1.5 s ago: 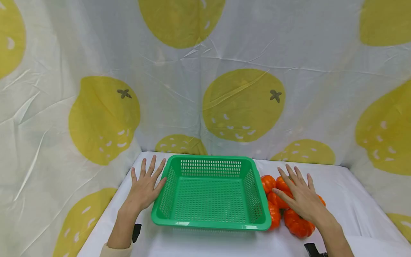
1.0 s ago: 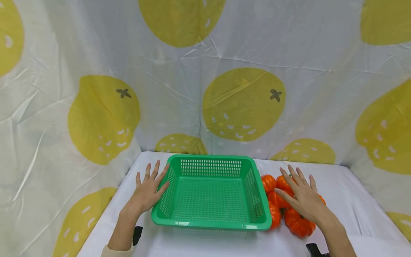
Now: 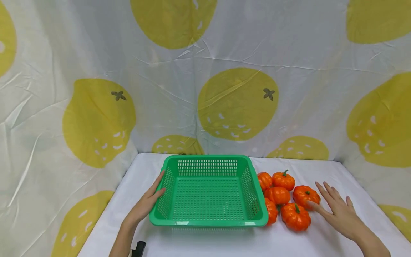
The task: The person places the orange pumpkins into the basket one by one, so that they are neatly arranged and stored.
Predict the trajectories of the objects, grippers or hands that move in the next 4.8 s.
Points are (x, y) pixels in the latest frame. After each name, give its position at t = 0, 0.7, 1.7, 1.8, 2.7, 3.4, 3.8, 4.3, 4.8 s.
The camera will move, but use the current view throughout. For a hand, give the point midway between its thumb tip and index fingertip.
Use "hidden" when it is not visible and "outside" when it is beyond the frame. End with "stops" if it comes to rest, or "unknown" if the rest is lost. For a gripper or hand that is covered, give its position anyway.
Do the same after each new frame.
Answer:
small orange pumpkin: (306, 196) (306, 196) (299, 181) (293, 177) (225, 153) (196, 161) (188, 171) (184, 179) (184, 181)
right hand: (319, 192) (315, 195) (306, 181) (300, 177) (232, 153) (201, 160) (193, 170) (189, 178) (189, 181)

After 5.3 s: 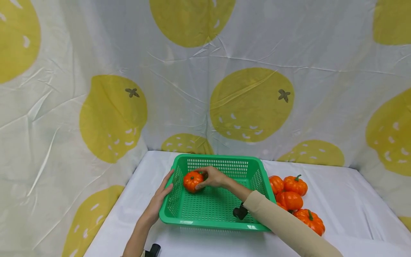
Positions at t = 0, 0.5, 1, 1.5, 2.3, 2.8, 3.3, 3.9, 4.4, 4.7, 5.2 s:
small orange pumpkin: (295, 186) (295, 186) (295, 186) (295, 186) (295, 186) (297, 185) (297, 185) (299, 186) (305, 185) (300, 170) (268, 158)
right hand: (198, 181) (200, 175) (231, 161) (289, 165) (308, 183) (304, 185) (303, 185) (304, 186) (310, 183) (305, 168) (272, 155)

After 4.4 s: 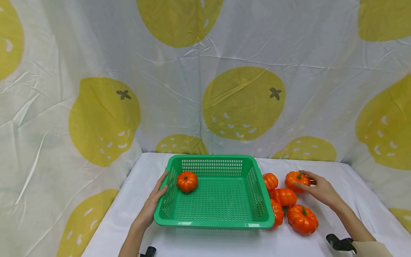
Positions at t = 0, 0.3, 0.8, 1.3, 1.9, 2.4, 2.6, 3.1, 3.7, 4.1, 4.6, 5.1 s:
small orange pumpkin: (297, 181) (291, 167) (260, 156) (227, 158) (208, 171) (208, 181) stops
right hand: (303, 179) (298, 164) (265, 153) (232, 155) (212, 169) (210, 178) (211, 179) (212, 180) (212, 180) (213, 179) (222, 165) (265, 163)

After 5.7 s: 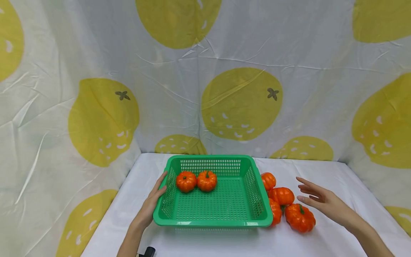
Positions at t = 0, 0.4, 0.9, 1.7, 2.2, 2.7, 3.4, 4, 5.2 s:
small orange pumpkin: (300, 218) (300, 218) (300, 218) (305, 220) (307, 219) (292, 185) (247, 158) (228, 155) (225, 170)
right hand: (303, 189) (311, 208) (309, 216) (310, 218) (313, 215) (299, 182) (254, 154) (234, 151) (229, 167)

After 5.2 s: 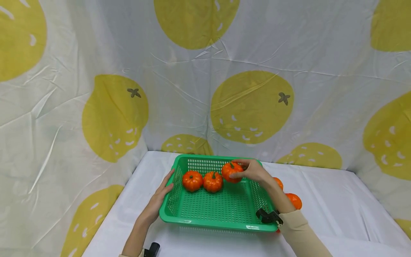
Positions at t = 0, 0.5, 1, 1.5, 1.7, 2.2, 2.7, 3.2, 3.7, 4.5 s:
small orange pumpkin: (232, 171) (234, 182) stops
right hand: (235, 169) (236, 180) (238, 185) (239, 182) (239, 182) (238, 179) (259, 162) (301, 187) (299, 200) (296, 198)

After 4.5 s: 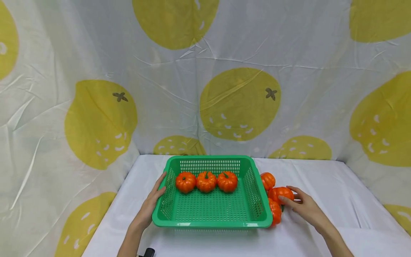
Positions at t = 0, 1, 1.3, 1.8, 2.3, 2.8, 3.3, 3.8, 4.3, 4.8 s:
small orange pumpkin: (281, 196) (287, 197) (289, 199) (293, 198) (287, 197) (287, 192) (276, 174) (252, 163) (230, 163) (207, 170)
right hand: (289, 192) (295, 193) (295, 195) (298, 195) (293, 196) (293, 190) (282, 171) (257, 161) (233, 161) (210, 168)

